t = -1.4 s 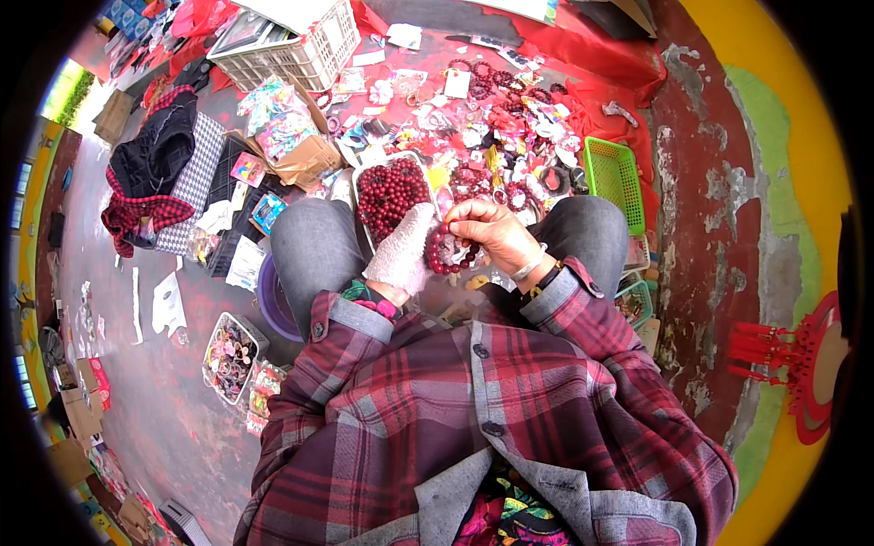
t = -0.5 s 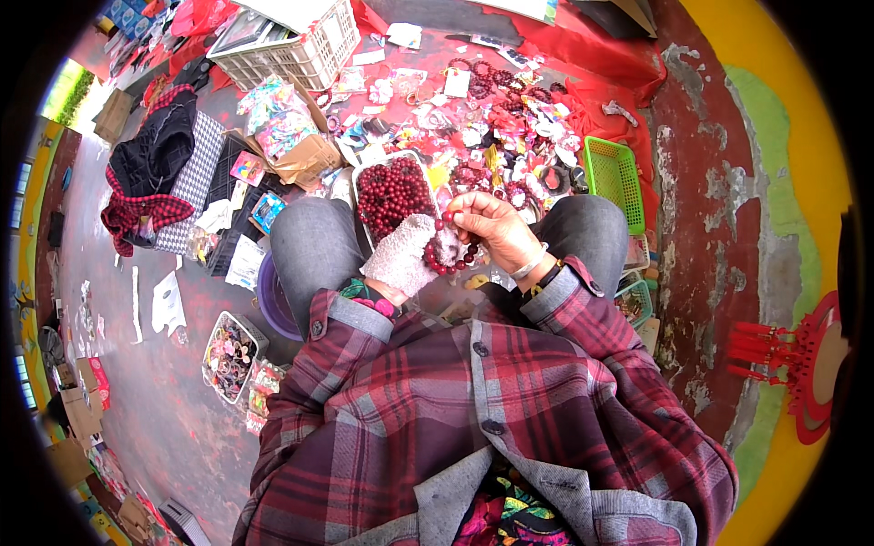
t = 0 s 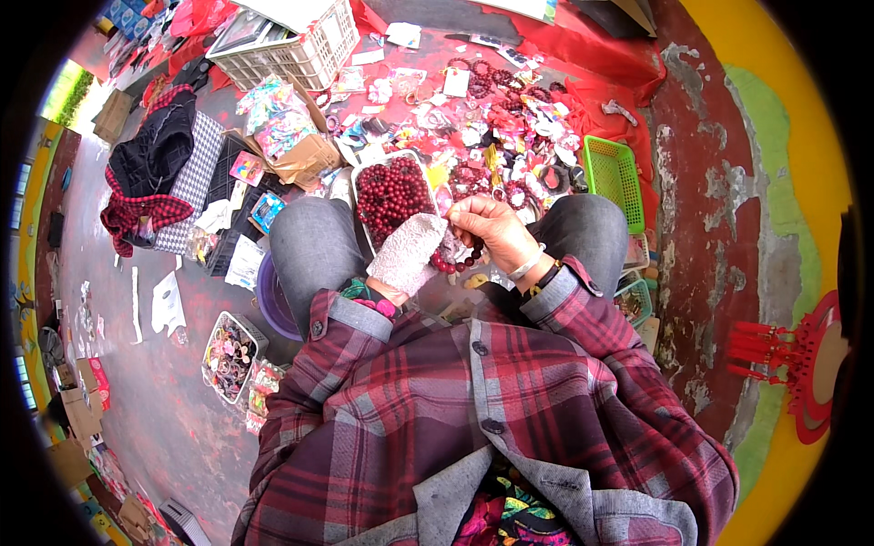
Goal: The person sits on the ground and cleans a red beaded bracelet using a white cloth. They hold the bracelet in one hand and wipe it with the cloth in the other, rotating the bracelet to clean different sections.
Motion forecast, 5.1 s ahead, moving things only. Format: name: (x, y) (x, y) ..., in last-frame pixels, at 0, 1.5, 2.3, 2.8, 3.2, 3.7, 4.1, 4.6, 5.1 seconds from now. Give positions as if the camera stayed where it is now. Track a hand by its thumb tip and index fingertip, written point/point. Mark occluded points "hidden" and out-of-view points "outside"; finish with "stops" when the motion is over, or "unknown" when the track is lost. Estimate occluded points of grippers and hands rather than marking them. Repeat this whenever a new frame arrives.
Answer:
left hand: (431, 220)/(446, 224) (417, 219)/(437, 226) (419, 224)/(430, 225) (443, 235)/(450, 234) (430, 231)/(434, 228) (450, 248)/(452, 244) (425, 228)/(434, 232) (439, 230)/(451, 232) (448, 245)/(451, 236)
right hand: (455, 217)/(451, 218) (446, 230)/(444, 226) (442, 238)/(440, 228) (450, 226)/(443, 218) (451, 223)/(447, 220) (451, 222)/(447, 220) (447, 226)/(441, 223) (450, 221)/(442, 216) (451, 220)/(444, 218)

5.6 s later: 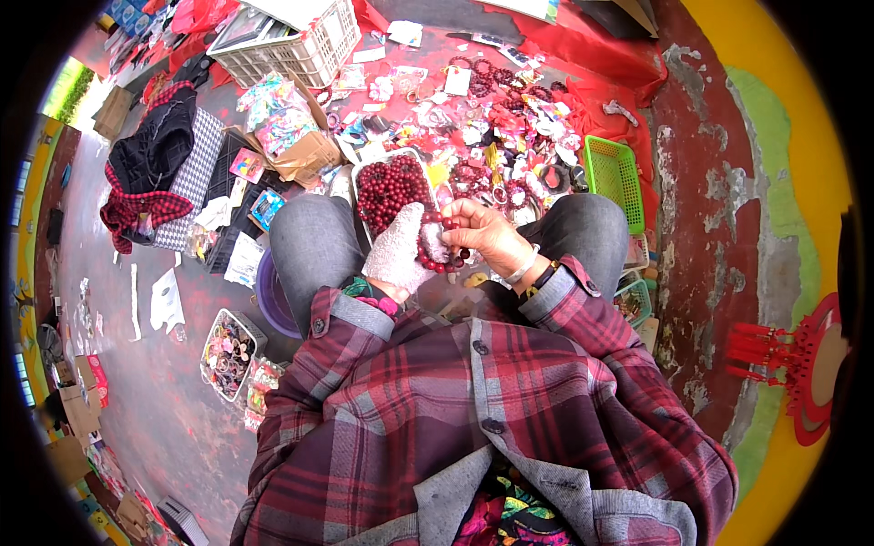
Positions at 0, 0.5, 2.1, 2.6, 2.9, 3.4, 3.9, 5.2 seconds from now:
left hand: (445, 246)/(442, 226) (436, 231)/(446, 229) (447, 248)/(442, 241) (425, 211)/(444, 217) (444, 239)/(447, 232) (436, 222)/(451, 221) (414, 207)/(440, 211) (443, 231)/(454, 230)

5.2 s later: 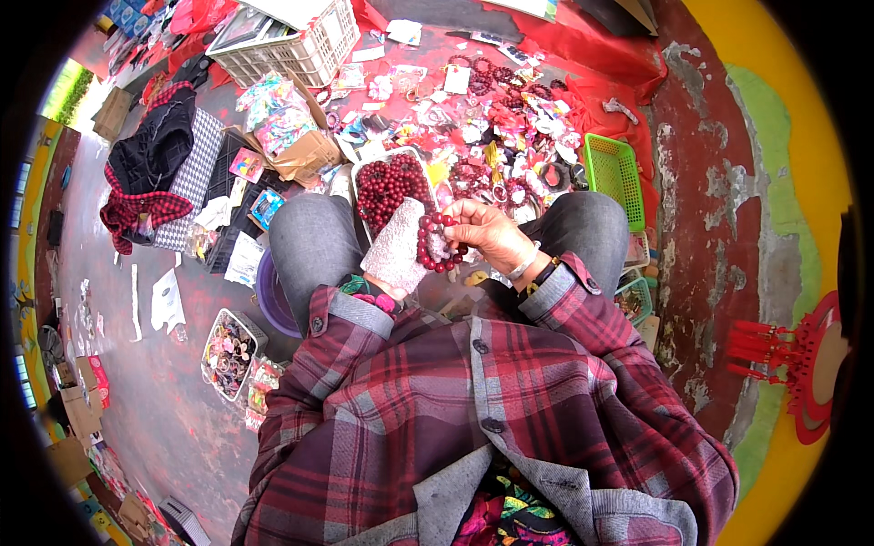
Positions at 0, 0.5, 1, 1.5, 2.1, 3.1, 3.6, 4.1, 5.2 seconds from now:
left hand: (443, 229)/(454, 229) (420, 199)/(450, 215) (430, 218)/(444, 221) (422, 204)/(446, 216) (449, 241)/(450, 240) (451, 245)/(448, 237) (420, 210)/(442, 220) (439, 238)/(440, 225) (440, 227)/(449, 226)

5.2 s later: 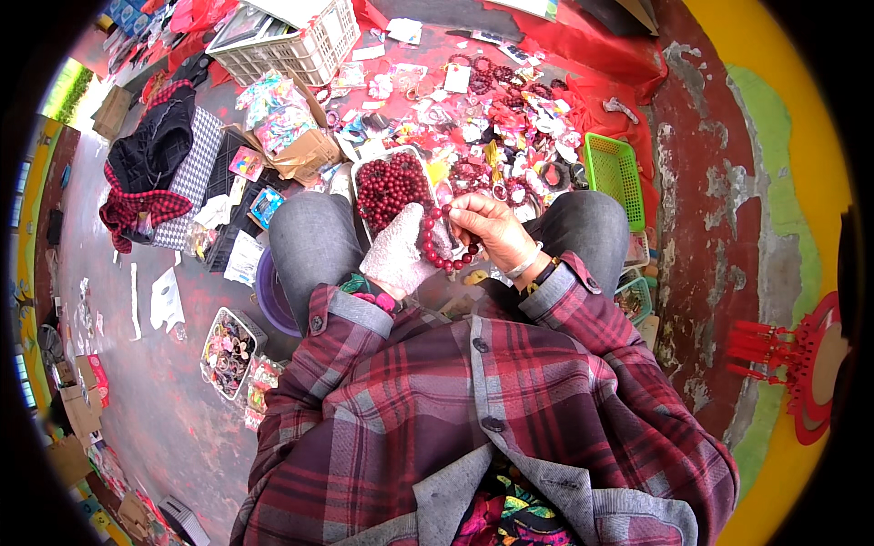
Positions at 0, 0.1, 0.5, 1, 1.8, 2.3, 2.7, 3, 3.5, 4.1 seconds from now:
red beaded bracelet: (449, 239) (450, 240) (441, 239) (450, 240) (451, 246) (437, 242) (457, 208) (445, 176) (420, 223) hidden
pinkish-white cloth: (396, 253) (401, 249) (395, 249) (402, 251) (405, 250) (393, 250) (379, 233) (290, 213) (311, 213) (322, 207)
left hand: (441, 225)/(450, 225) (430, 207)/(447, 213) (422, 216)/(437, 214) (426, 208)/(446, 217) (431, 218)/(448, 221) (404, 204)/(428, 205) (359, 178)/(392, 190) (240, 180)/(275, 177) (264, 182)/(297, 182) (295, 175)/(355, 173)
right hand: (455, 213)/(452, 218) (455, 215)/(454, 221) (445, 229)/(442, 221) (454, 214)/(450, 216) (449, 222)/(449, 226) (445, 231)/(443, 224) (474, 182)/(471, 175) (442, 166)/(446, 167) (423, 222)/(423, 218) (465, 201)/(466, 200)

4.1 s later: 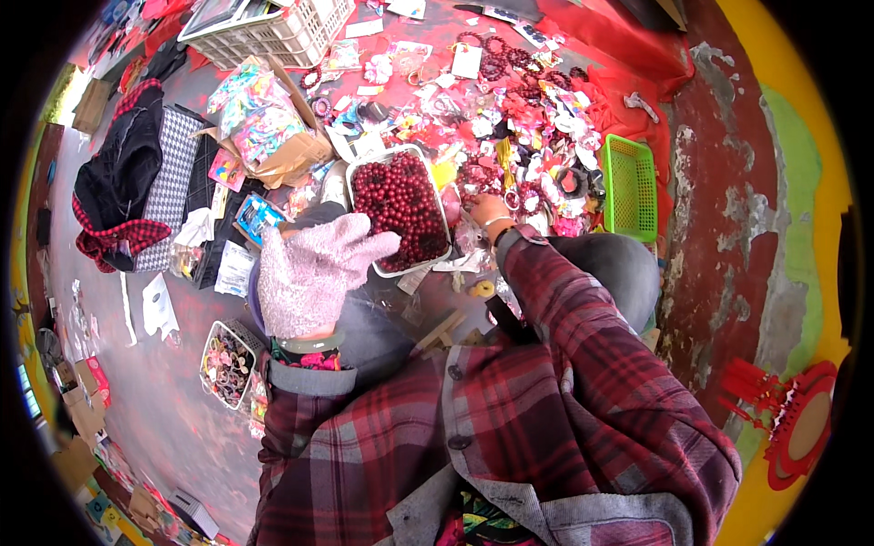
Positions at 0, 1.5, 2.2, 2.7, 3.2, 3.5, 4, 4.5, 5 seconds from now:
pinkish-white cloth: (317, 270) (363, 278) (377, 305) (404, 329) (435, 311) (452, 294) (430, 296) (432, 302) (440, 306)
red beaded bracelet: hidden (454, 180) (439, 272) (438, 312) (474, 350) (433, 305) (440, 308) (444, 309) (445, 324)
left hand: (279, 228)/(353, 224) (319, 243)/(350, 224) (405, 279)/(430, 244) (377, 285)/(441, 262) (390, 306)/(481, 291) (355, 272)/(452, 242) (428, 281)/(444, 258) (416, 275)/(440, 258) (433, 274)/(457, 265)
right hand: (473, 207)/(473, 204) (474, 171)/(453, 172) (456, 309)/(437, 292) (509, 226)/(486, 200) (474, 271)/(442, 274) (503, 227)/(471, 226) (448, 272)/(444, 254) (469, 283)/(452, 262) (468, 262)/(449, 264)

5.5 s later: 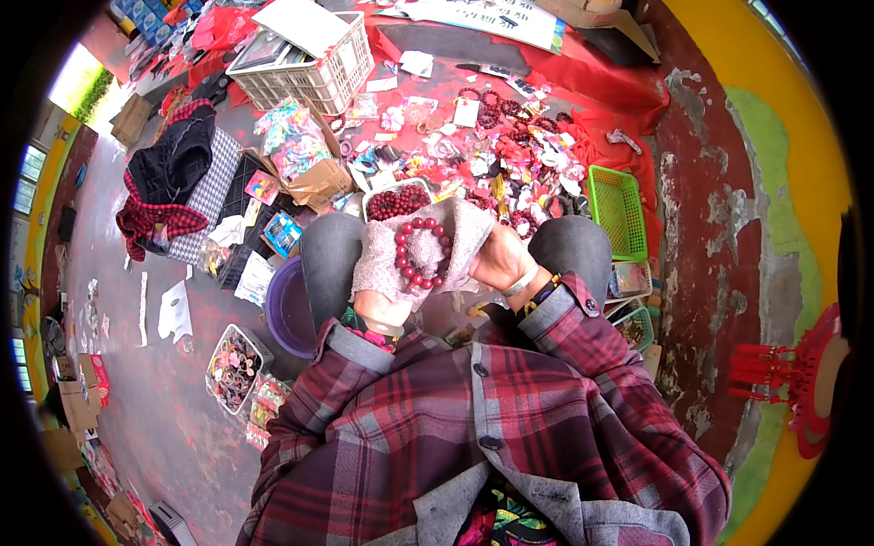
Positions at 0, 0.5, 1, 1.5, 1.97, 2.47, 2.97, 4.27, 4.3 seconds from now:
pinkish-white cloth: (421, 250) (419, 262) (429, 271) (413, 259) (419, 263) (428, 271) (419, 257) (432, 263) (431, 263)
red beaded bracelet: (423, 253) (441, 260) (441, 277) (426, 255) (439, 259) (447, 280) (434, 252) (440, 272) (439, 272)
left hand: (382, 226)/(416, 215) (398, 221)/(438, 220) (416, 237)/(444, 239) (392, 224)/(423, 214) (455, 253)/(460, 228) (423, 232)/(456, 231) (441, 245)/(451, 223) (403, 220)/(451, 216) (402, 218)/(452, 214)
right hand: (473, 207)/(443, 209) (452, 221)/(438, 224) (449, 222)/(434, 233) (459, 222)/(438, 225) (461, 230)/(439, 220) (446, 236)/(435, 237) (466, 207)/(438, 219) (457, 244)/(449, 227) (458, 242)/(449, 225)

